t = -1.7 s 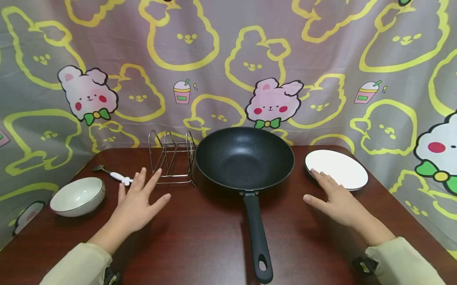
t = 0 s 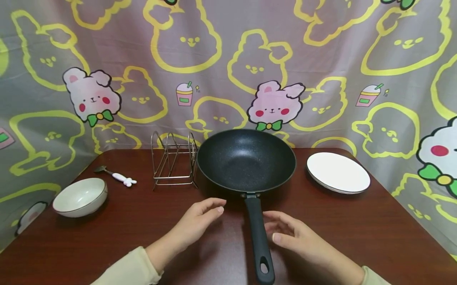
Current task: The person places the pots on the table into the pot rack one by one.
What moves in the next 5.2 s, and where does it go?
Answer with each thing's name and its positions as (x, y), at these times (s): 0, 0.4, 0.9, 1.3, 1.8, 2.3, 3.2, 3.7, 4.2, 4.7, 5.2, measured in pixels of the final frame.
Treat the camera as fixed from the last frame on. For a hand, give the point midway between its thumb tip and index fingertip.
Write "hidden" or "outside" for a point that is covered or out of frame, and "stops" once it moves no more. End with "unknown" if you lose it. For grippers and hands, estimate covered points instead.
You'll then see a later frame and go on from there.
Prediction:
black wok with long handle: (246, 163) (246, 163) (246, 163) (247, 162) (246, 163) (247, 162) (247, 155) (249, 149) (250, 137) (245, 122) (235, 111)
left hand: (224, 206) (237, 207) (251, 209) (256, 207) (260, 210) (262, 210) (258, 208) (257, 206) (255, 200) (251, 194) (246, 193)
right hand: (267, 224) (259, 235) (257, 238) (256, 241) (255, 239) (254, 240) (251, 244) (248, 245) (244, 242) (240, 236) (230, 235)

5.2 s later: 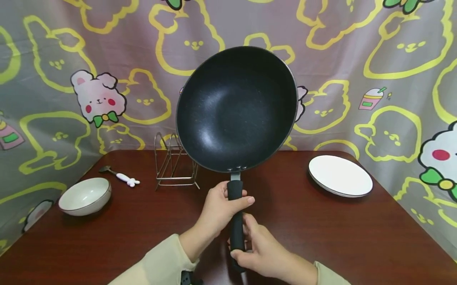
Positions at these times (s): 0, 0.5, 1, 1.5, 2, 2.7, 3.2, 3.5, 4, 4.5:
black wok with long handle: (237, 113) (226, 99) (213, 86) (203, 81) (192, 80) (139, 84) (141, 93) (140, 102) (141, 111) (143, 116)
left hand: (247, 194) (234, 188) (227, 182) (219, 179) (207, 178) (182, 172) (178, 175) (177, 178) (173, 181) (172, 184)
right hand: (231, 236) (223, 229) (219, 223) (207, 222) (194, 229) (174, 222) (169, 225) (168, 227) (164, 230) (162, 231)

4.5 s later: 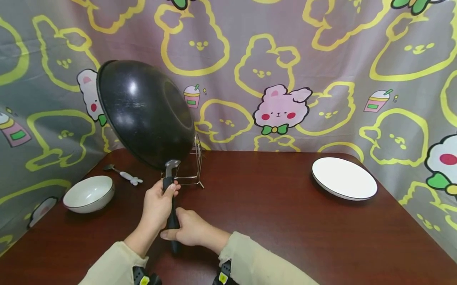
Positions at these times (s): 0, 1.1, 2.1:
black wok with long handle: (147, 116) (157, 126) (159, 124)

